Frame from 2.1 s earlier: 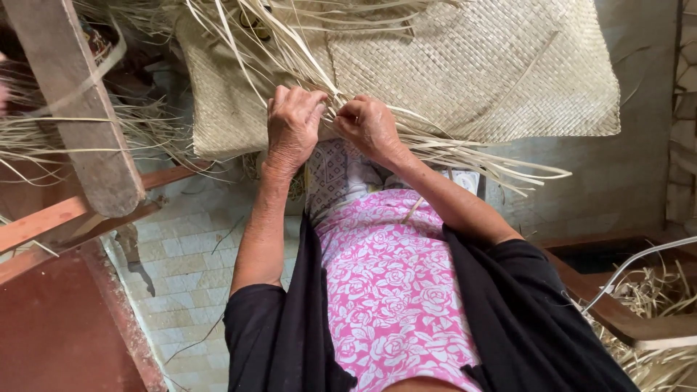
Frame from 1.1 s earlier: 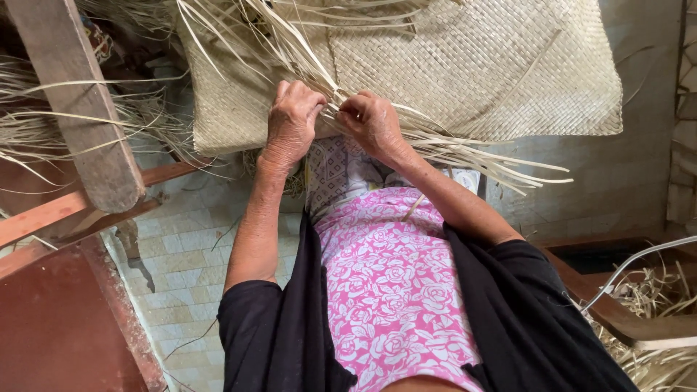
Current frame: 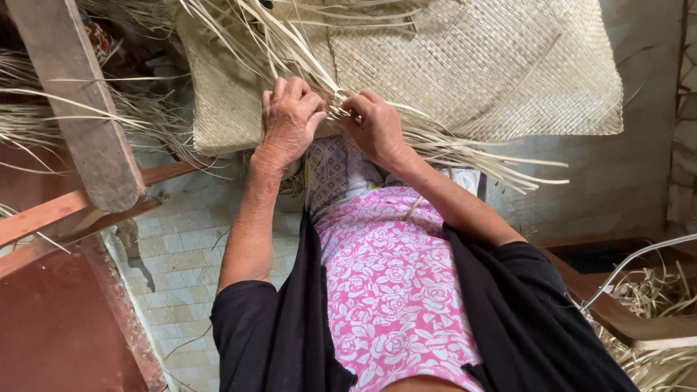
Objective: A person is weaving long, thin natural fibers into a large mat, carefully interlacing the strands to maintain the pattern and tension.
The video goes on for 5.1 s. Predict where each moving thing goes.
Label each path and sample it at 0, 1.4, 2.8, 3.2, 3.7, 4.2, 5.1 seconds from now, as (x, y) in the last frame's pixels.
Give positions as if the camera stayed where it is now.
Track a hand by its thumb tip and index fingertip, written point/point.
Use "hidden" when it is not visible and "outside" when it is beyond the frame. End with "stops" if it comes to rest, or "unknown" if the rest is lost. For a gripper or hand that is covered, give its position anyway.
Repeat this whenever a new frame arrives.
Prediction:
bunch of long pale fiber strips: (333, 102) (327, 101) (320, 94) (321, 94) (324, 94) (331, 98) (328, 100)
right hand: (343, 120)/(341, 113) (332, 127)/(331, 125) (325, 115)/(320, 94) (327, 104)/(317, 93) (325, 108)/(331, 106) (343, 68)/(346, 9) (335, 111)/(337, 107)

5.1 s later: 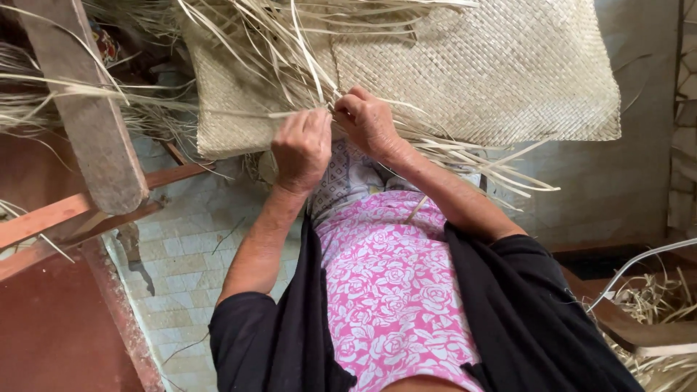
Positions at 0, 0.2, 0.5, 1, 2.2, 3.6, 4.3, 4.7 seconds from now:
left hand: (330, 111)/(323, 111) (330, 114)/(314, 106) (322, 108)/(314, 108) (317, 101)/(316, 105) (320, 102)/(320, 105) stops
right hand: (337, 113)/(339, 110) (336, 113)/(339, 110) (336, 113)/(338, 111) (323, 101)/(327, 94) (321, 116)/(319, 113) (337, 102)/(331, 91) (331, 105)/(326, 92) (329, 105)/(315, 92)

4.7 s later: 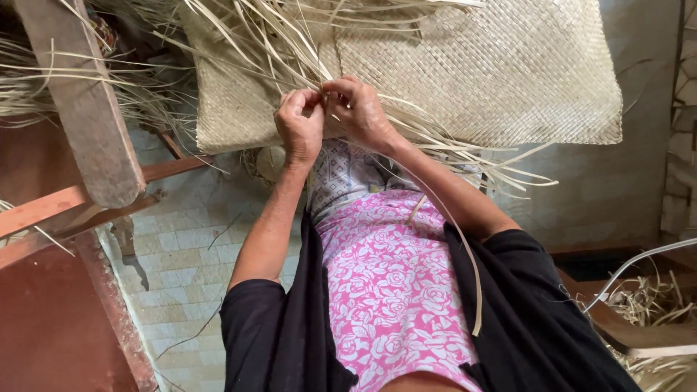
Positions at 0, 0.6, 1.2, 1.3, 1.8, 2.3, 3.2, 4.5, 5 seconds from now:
left hand: (322, 101)/(321, 101) (323, 99)/(325, 98) (324, 94)/(322, 109) (320, 88)/(320, 102) (332, 105)/(316, 98) (321, 105)/(318, 106) (319, 109)/(316, 114) (312, 106)/(313, 109) (314, 105)/(313, 108)
right hand: (330, 103)/(317, 89) (329, 110)/(329, 105) (336, 90)/(337, 76) (337, 113)/(337, 108) (337, 119)/(339, 116) (326, 123)/(334, 126) (334, 104)/(322, 91) (323, 105)/(315, 96) (324, 112)/(324, 109)

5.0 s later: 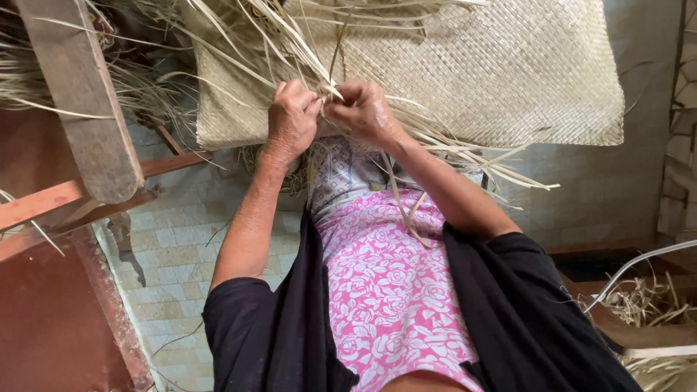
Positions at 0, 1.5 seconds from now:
right hand: (327, 110)/(327, 107) (339, 94)/(331, 92)

